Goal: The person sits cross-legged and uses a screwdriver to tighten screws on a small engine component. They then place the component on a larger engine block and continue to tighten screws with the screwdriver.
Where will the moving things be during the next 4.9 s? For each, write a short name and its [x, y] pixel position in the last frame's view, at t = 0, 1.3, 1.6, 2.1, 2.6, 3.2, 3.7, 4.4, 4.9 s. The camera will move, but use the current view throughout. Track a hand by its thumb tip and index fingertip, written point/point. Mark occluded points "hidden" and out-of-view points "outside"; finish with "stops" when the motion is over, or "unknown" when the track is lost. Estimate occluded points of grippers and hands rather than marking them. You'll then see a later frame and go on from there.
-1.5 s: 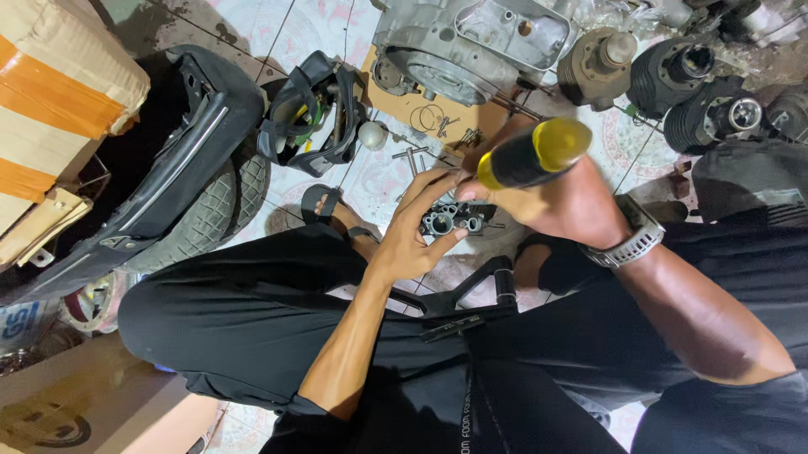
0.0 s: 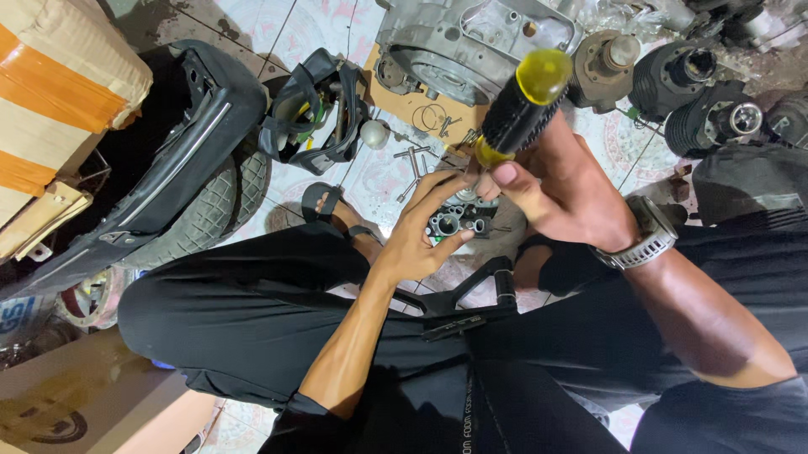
yellow and black screwdriver: [511, 122] [529, 177] [539, 162] [522, 179] [517, 197] [557, 200] [590, 213] [609, 213] [569, 152]
small grey metal carburetor: [456, 214] [451, 200] [450, 197] [446, 198] [452, 209] [462, 215] [468, 227] [476, 222] [454, 200]
left hand: [470, 230]/[469, 181] [460, 221]/[452, 164] [460, 214]/[447, 161] [453, 217]/[441, 164] [457, 230]/[460, 175] [478, 235]/[467, 179] [494, 253]/[479, 193] [495, 242]/[479, 187] [475, 228]/[452, 164]
right hand: [499, 173]/[492, 142] [484, 206]/[531, 156] [495, 196]/[510, 131] [484, 212]/[498, 161] [480, 222]/[502, 163] [540, 201]/[578, 180] [534, 218]/[549, 209] [570, 180]/[580, 197] [530, 156]/[531, 151]

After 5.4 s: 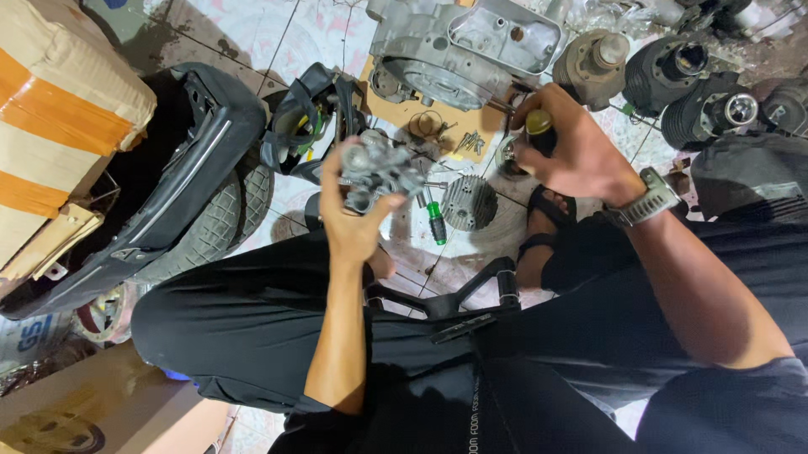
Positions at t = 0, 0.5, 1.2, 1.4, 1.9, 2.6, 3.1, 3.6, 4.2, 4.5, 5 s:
yellow and black screwdriver: [538, 129] [500, 154] [472, 139] [473, 141] [473, 135] [509, 178] [525, 183] [512, 198] [506, 214] [505, 210] [513, 196]
small grey metal carburetor: [377, 173] [351, 166] [365, 157] [365, 159] [367, 168] [387, 188] [400, 192] [406, 195] [402, 197] [397, 202] [402, 209]
left hand: [405, 196]/[351, 142] [350, 171]/[326, 147] [379, 162]/[345, 137] [378, 165]/[343, 139] [379, 176]/[347, 145] [386, 200]/[352, 155] [401, 209]/[369, 159] [404, 221]/[371, 163] [417, 229]/[364, 166] [425, 234]/[365, 170] [436, 239]/[375, 176]
right hand: [514, 150]/[517, 123] [492, 162]/[496, 152] [483, 136]/[476, 132] [486, 136]/[479, 134] [461, 139]/[460, 120] [469, 183]/[470, 160] [471, 184]/[482, 176] [456, 195]/[466, 185] [456, 200]/[457, 198] [456, 204]/[456, 196] [463, 203]/[469, 190]

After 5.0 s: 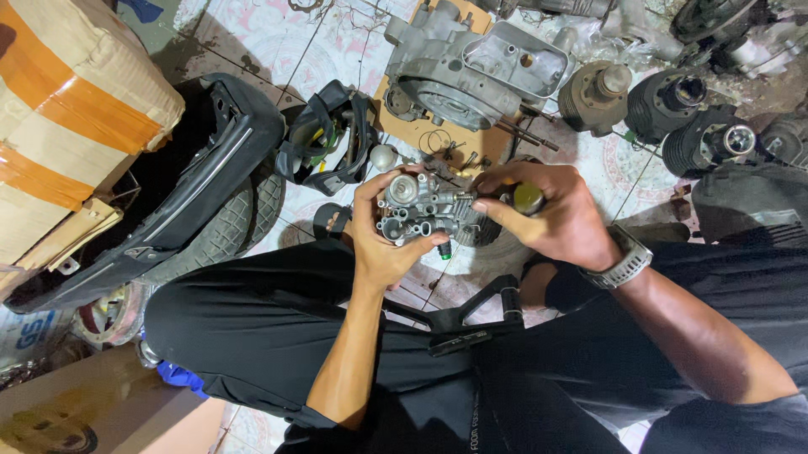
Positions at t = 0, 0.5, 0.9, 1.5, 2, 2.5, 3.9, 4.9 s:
yellow and black screwdriver: [526, 198] [516, 203] [513, 203] [516, 205] [515, 205] [516, 207] [599, 162] [607, 177]
left hand: [451, 238]/[395, 175] [453, 237]/[399, 174] [459, 239]/[404, 175] [455, 238]/[402, 175] [457, 237]/[402, 174] [457, 238]/[406, 177] [432, 217]/[414, 172] [431, 215]/[419, 179]
right hand: [479, 203]/[485, 192] [471, 203]/[472, 192] [470, 206]/[470, 192] [474, 208]/[469, 192] [477, 200]/[472, 194] [477, 203]/[471, 197] [561, 170]/[562, 152] [686, 148]/[682, 142]

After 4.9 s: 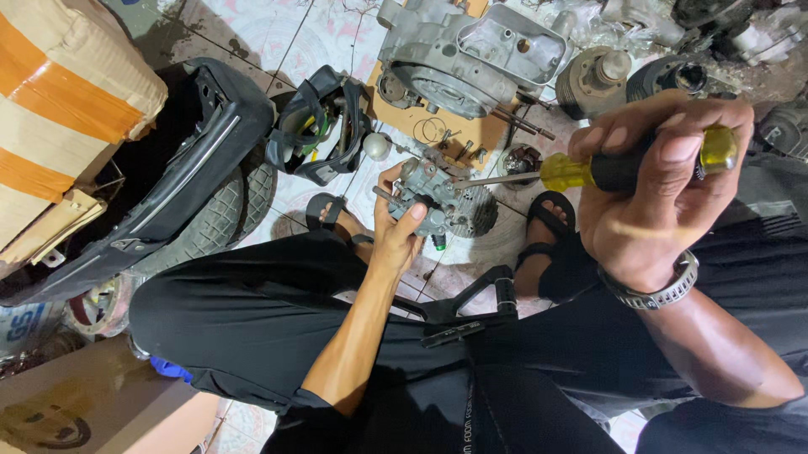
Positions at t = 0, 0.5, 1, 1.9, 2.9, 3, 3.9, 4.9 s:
yellow and black screwdriver: [600, 170] [601, 150] [581, 156] [573, 159] [595, 148] [596, 151] [576, 121] [588, 134]
small grey metal carburetor: [425, 197] [424, 194] [427, 197] [441, 207] [438, 205] [435, 203] [446, 210] [443, 208]
left hand: [422, 207]/[409, 169] [420, 205]/[401, 172] [420, 205]/[407, 172] [427, 212]/[438, 179] [424, 210]/[441, 174] [421, 207]/[434, 177] [436, 217]/[439, 180] [432, 215]/[437, 180]
right hand: [683, 140]/[679, 134] [603, 145]/[667, 107] [535, 189]/[623, 116] [517, 190]/[495, 134] [494, 188]/[495, 164] [492, 184]/[497, 172] [483, 189]/[486, 184] [494, 177]/[498, 173]

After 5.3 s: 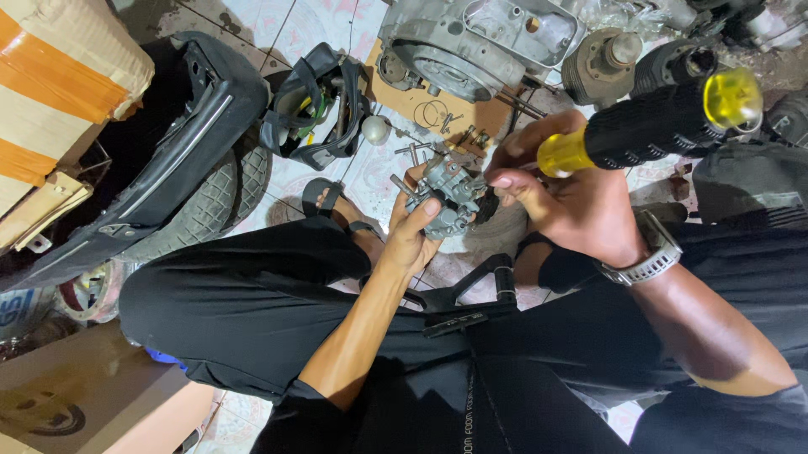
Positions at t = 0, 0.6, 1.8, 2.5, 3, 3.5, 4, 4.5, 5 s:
yellow and black screwdriver: [621, 134] [618, 125] [611, 111] [609, 130] [594, 120] [596, 131] [600, 133] [593, 136] [598, 148]
right hand: [499, 183]/[523, 150] [503, 179]/[517, 148] [551, 160]/[517, 142] [526, 175]/[551, 134] [554, 158]/[540, 122] [522, 167]/[529, 132] [550, 171]/[544, 121] [530, 166]/[537, 137] [525, 187]/[577, 138]

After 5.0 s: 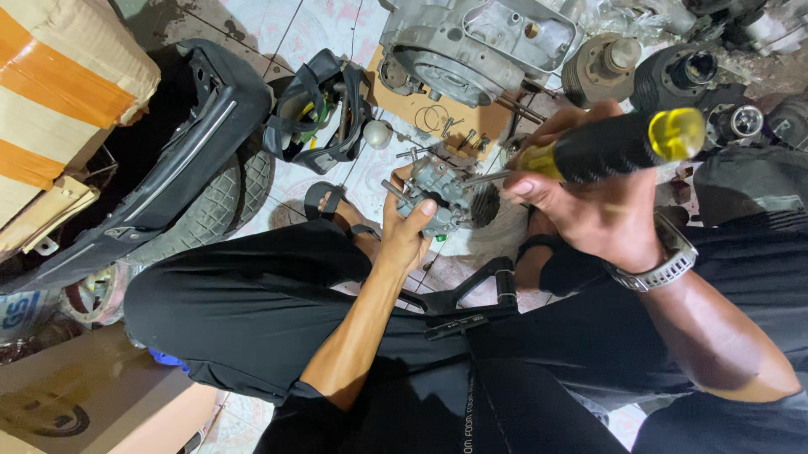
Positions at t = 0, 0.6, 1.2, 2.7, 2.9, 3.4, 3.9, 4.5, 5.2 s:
yellow and black screwdriver: [588, 151] [582, 133] [584, 137] [581, 157] [580, 163] [560, 174] [645, 183] [657, 170] [660, 192]
small grey metal carburetor: [438, 197] [441, 199] [435, 197] [425, 195] [420, 191] [419, 190] [440, 208] stops
left hand: [433, 203]/[423, 169] [436, 205]/[429, 173] [428, 199]/[421, 169] [421, 204]/[407, 168] [416, 202]/[405, 167] [414, 197]/[408, 167] [435, 206]/[435, 181] [439, 212]/[415, 201] [444, 209]/[439, 179]
right hand: [518, 189]/[567, 142] [510, 161]/[514, 173] [523, 168]/[529, 130] [501, 197]/[579, 115] [526, 191]/[572, 137] [563, 204]/[630, 150] [581, 175]/[640, 150] [631, 156]/[628, 140] [613, 159]/[621, 178]

